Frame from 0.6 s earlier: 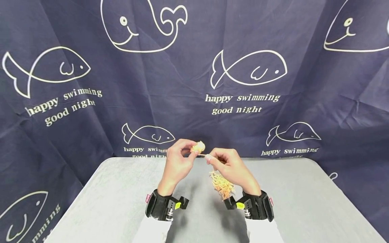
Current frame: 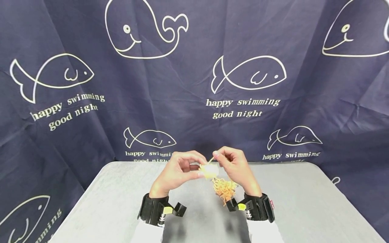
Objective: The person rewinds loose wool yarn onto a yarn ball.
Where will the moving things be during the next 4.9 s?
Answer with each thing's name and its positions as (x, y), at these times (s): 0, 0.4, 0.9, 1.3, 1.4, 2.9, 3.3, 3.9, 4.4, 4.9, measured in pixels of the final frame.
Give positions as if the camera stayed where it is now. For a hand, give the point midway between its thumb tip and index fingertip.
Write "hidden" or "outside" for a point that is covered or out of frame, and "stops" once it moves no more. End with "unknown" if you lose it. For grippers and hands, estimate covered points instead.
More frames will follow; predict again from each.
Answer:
small white and yellow yarn ball: (210, 171) (199, 146) (206, 166) (207, 165) (205, 159) (205, 157) (200, 151) (192, 144) (202, 153) (211, 173)
left hand: (204, 172) (195, 149) (203, 168) (202, 167) (199, 161) (201, 156) (195, 150) (188, 145) (201, 157) (206, 176)
right hand: (212, 158) (202, 170) (211, 163) (212, 162) (210, 163) (211, 161) (208, 163) (204, 170) (212, 159) (215, 157)

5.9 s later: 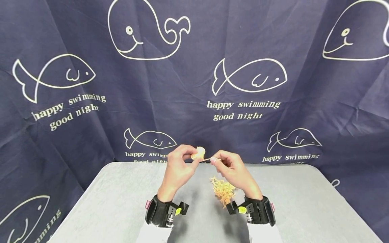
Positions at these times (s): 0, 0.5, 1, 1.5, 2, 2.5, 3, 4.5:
small white and yellow yarn ball: (199, 153) (211, 180) (195, 145) (201, 156) (211, 173) (206, 156) (196, 148) (195, 148)
left hand: (197, 158) (205, 181) (192, 149) (200, 158) (208, 173) (203, 156) (195, 147) (191, 152)
right hand: (209, 165) (213, 161) (205, 172) (209, 166) (216, 159) (213, 162) (207, 172) (204, 172)

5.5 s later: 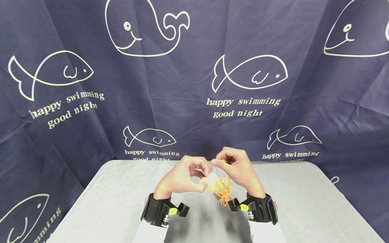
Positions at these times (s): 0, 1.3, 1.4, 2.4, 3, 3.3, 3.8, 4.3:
small white and yellow yarn ball: (211, 182) (193, 147) (194, 147) (211, 172) (208, 161) (197, 149) (204, 164) (207, 167)
left hand: (204, 183) (189, 146) (190, 146) (207, 175) (203, 162) (193, 152) (202, 169) (202, 169)
right hand: (213, 165) (201, 169) (201, 169) (214, 160) (211, 164) (205, 172) (211, 162) (210, 159)

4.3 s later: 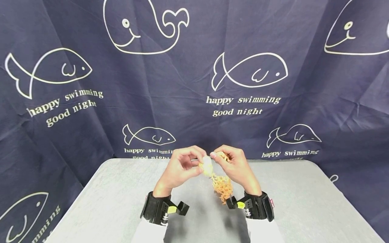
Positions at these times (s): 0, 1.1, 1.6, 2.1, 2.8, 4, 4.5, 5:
small white and yellow yarn ball: (207, 165) (209, 173) (198, 150) (197, 155) (201, 159) (209, 174) (202, 151) (191, 142)
left hand: (201, 168) (206, 175) (194, 148) (197, 156) (198, 158) (208, 175) (199, 152) (187, 142)
right hand: (210, 158) (210, 162) (204, 167) (205, 168) (207, 163) (214, 156) (207, 158) (197, 167)

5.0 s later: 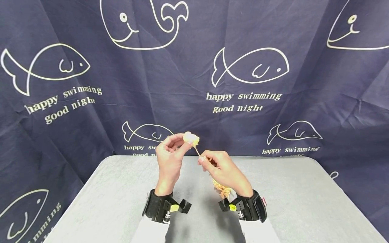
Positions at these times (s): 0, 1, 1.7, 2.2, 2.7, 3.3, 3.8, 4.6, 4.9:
small white and yellow yarn ball: (191, 139) (208, 164) (193, 142) (203, 163) (199, 153) (192, 149) (201, 183) (189, 148) (203, 183)
left hand: (187, 139) (204, 163) (189, 142) (202, 164) (193, 154) (191, 151) (198, 181) (188, 149) (199, 181)
right hand: (197, 165) (214, 152) (199, 164) (210, 160) (206, 158) (212, 156) (228, 140) (217, 153) (232, 140)

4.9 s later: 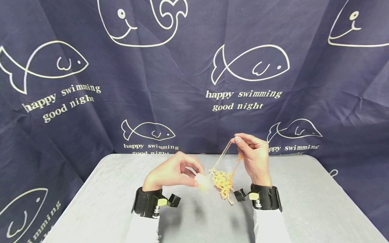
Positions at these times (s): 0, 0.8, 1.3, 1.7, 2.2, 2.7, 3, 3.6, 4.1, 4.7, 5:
small white and yellow yarn ball: (203, 182) (182, 136) (204, 185) (178, 146) (149, 125) (182, 133) (190, 137) (186, 136) (200, 164) (184, 133) (189, 146)
left hand: (199, 180) (179, 137) (200, 183) (170, 146) (143, 128) (174, 136) (180, 139) (181, 138) (197, 166) (180, 137) (186, 149)
right hand: (233, 139) (211, 162) (233, 140) (214, 157) (234, 178) (211, 157) (198, 152) (204, 161) (215, 155) (205, 160) (214, 162)

